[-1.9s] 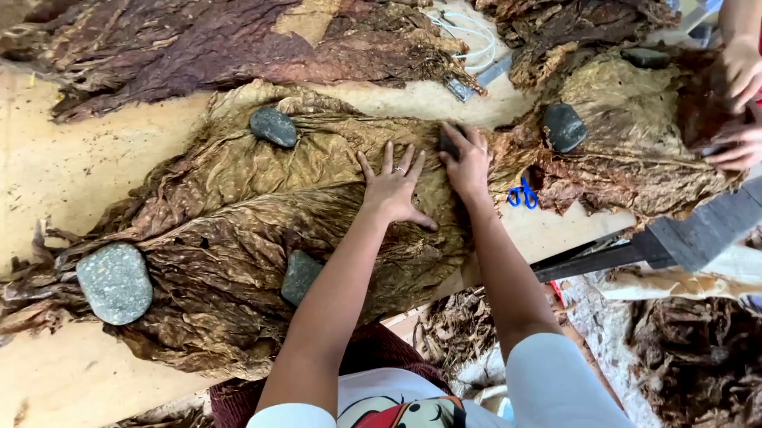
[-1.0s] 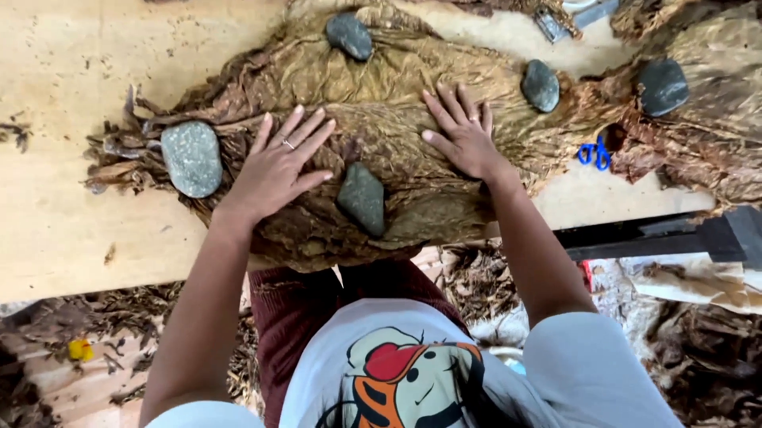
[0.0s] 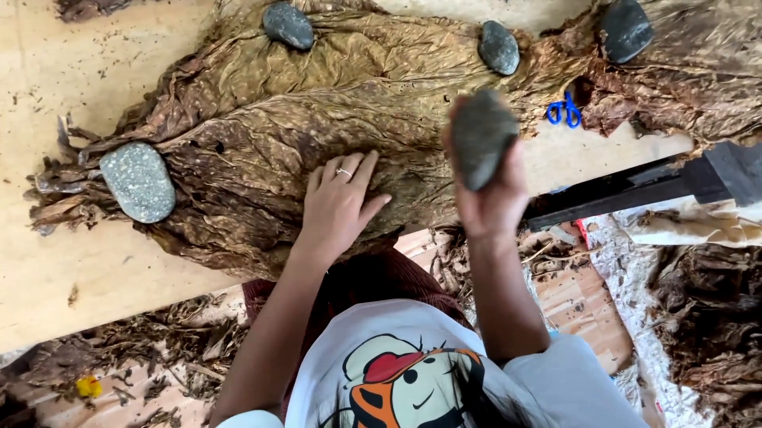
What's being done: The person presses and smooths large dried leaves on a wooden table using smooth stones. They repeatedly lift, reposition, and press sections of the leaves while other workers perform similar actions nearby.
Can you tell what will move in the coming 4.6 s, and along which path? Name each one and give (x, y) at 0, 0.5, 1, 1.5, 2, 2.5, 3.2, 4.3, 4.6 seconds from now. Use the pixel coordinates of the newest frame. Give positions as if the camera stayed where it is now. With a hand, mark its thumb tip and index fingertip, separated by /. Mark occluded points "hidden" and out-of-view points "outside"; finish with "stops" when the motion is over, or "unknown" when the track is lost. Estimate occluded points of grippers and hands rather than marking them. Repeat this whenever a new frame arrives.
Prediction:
dark green-grey angular stone: (481, 137) (531, 145) (487, 118) (404, 157) (400, 160) (400, 160) (400, 160) (400, 160) (403, 152)
large golden-brown dried leaf: (316, 119) (317, 121) (316, 119) (307, 127) (309, 137) (303, 139) (292, 141) (319, 130) (320, 127)
left hand: (385, 196)/(374, 157) (371, 177)/(372, 167) (377, 234)/(385, 225) (366, 237)/(376, 220) (266, 231)/(269, 213) (278, 236)/(274, 219) (222, 242)/(233, 232) (343, 266)/(318, 188) (334, 267)/(337, 208)
right hand: (517, 133)/(498, 92) (572, 147)/(541, 116) (504, 123)/(514, 85) (393, 183)/(392, 139) (352, 218)/(344, 206) (353, 216)/(330, 202) (344, 220)/(333, 209) (383, 185)/(409, 129) (406, 175)/(415, 135)

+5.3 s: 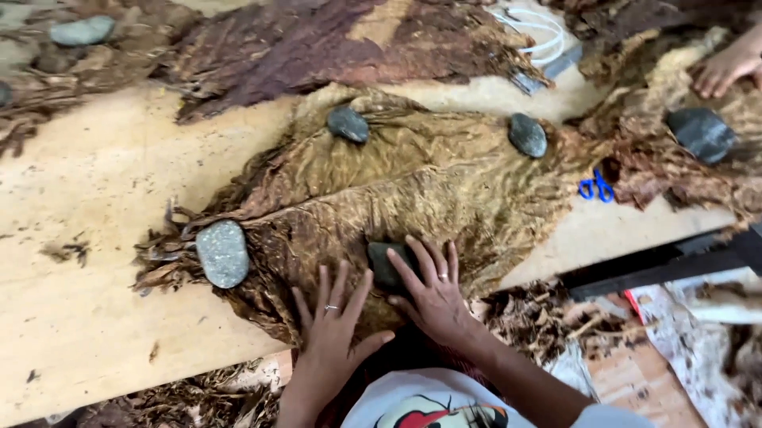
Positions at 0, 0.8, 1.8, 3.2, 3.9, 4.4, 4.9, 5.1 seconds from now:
dark speckled oval stone: (348, 124) (348, 124) (348, 124) (375, 115) stops
left hand: (391, 332)/(369, 269) (319, 165)/(300, 150) (318, 128)/(318, 125) (344, 150)/(329, 129) (330, 201)/(323, 167) (308, 191)/(282, 169) (359, 311)/(318, 224) (342, 354)/(304, 273)
right hand: (389, 296)/(390, 253) (416, 136)/(408, 128) (379, 106)/(383, 99) (384, 121)/(383, 93) (422, 157)/(416, 121) (459, 227)/(460, 165) (436, 292)/(434, 214) (439, 297)/(433, 215)

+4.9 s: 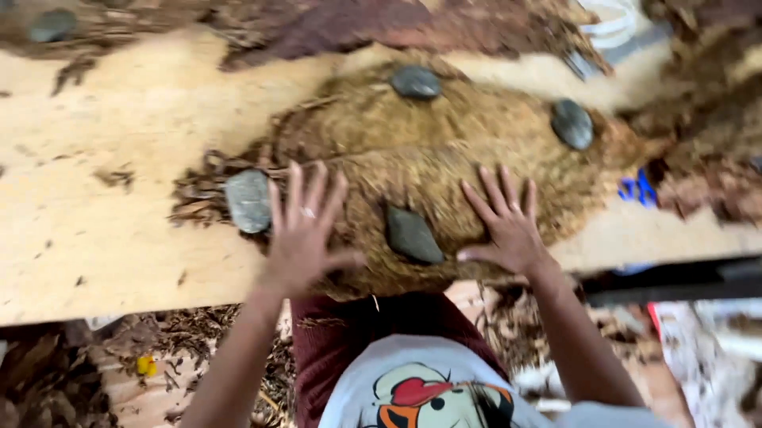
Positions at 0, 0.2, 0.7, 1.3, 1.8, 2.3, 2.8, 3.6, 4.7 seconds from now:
large golden-brown dried leaf: (411, 169) (407, 170) (407, 170) (420, 163) (421, 162) (432, 156) (402, 159) (442, 138) (442, 138)
dark reddish-brown dried leaf: hidden hidden hidden hidden hidden hidden hidden (348, 11) (374, 3)
left hand: (373, 265)/(346, 176) (352, 304)/(327, 223) (259, 147)/(258, 150) (249, 149)/(243, 143) (306, 137)/(282, 120) (329, 149)/(281, 129) (329, 141)/(281, 120) (324, 139)/(285, 118) (297, 71)/(287, 52)
right hand: (451, 261)/(462, 184) (453, 267)/(461, 185) (330, 287)/(310, 220) (290, 136)/(301, 114) (310, 144)/(311, 103) (296, 131)/(314, 106) (302, 309)/(265, 245) (318, 335)/(293, 268) (373, 258)/(375, 198)

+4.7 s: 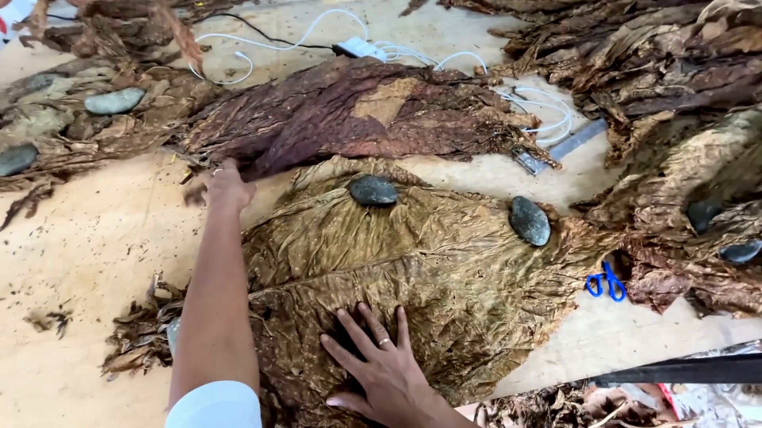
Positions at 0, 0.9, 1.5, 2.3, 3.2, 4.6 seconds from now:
dark reddish-brown dried leaf: (321, 125) (361, 134) (372, 298) (413, 290) (408, 270) (400, 328)
left hand: (247, 192)/(238, 174) (250, 147)/(240, 195) (313, 352)/(297, 269) (415, 282)/(417, 285) (372, 246)/(373, 243) (540, 300)/(527, 302)
right hand: (325, 401)/(320, 336) (337, 420)/(332, 330) (417, 322)/(424, 283) (451, 294)/(448, 268) (455, 311)/(452, 306) (545, 307)/(508, 320)

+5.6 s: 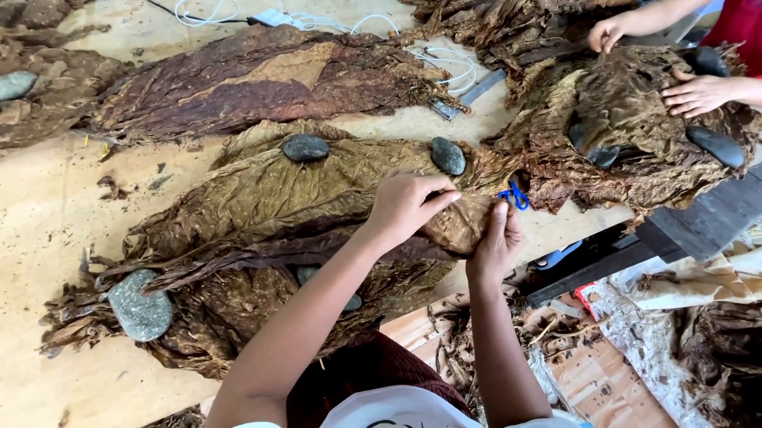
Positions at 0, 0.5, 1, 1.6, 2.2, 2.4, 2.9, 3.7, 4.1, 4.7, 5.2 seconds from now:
dark reddish-brown dried leaf: (339, 241) (363, 225) (355, 225) (349, 211) (354, 208) (348, 203) (327, 213) (361, 220) (335, 224) (325, 241) (328, 245)
left hand: (455, 195)/(453, 195) (425, 160)/(422, 133) (353, 223)/(348, 217) (325, 157)/(323, 160) (344, 197)/(323, 184) (327, 214)/(315, 205) (285, 184)/(285, 185) (346, 244)/(339, 226) (297, 258)/(301, 248) (295, 295)/(288, 295) (288, 302)/(284, 298)
right hand: (501, 203)/(487, 214) (484, 157)/(487, 165) (416, 237)/(417, 218) (450, 244)/(440, 243) (445, 241)/(441, 214) (394, 239)/(396, 203) (411, 240)/(399, 233) (397, 255)/(396, 249) (402, 246)/(399, 247) (393, 246)/(390, 249) (394, 255)/(401, 248)

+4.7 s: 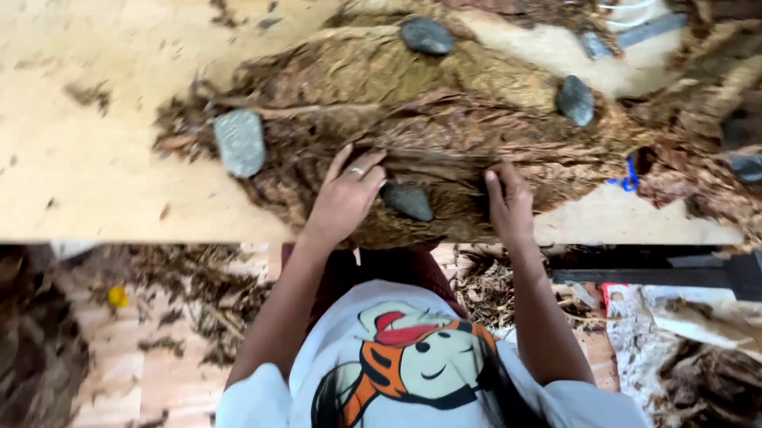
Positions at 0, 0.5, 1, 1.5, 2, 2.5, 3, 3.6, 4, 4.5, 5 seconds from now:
dark reddish-brown dried leaf: (429, 140) (426, 145) (423, 145) (416, 154) (417, 150) (420, 145) (424, 138) (415, 136) (414, 127) (397, 130) (396, 137)
left hand: (385, 181)/(378, 179) (376, 185)/(376, 180) (367, 181)/(370, 177) (346, 192)/(365, 188) (368, 193)/(371, 186) (354, 186)/(366, 180) (366, 185)/(379, 179) (361, 168)/(364, 156) (354, 162)/(345, 138) (339, 153)/(307, 124) (334, 163)/(299, 132)
right hand: (491, 172)/(485, 173) (479, 181)/(488, 176) (478, 180)/(488, 174) (484, 178)/(487, 177) (481, 183)/(485, 178) (480, 181)/(496, 164) (477, 130)/(486, 109) (443, 78)/(442, 78) (401, 77)/(409, 51) (339, 80)/(336, 60) (262, 114)/(252, 83)

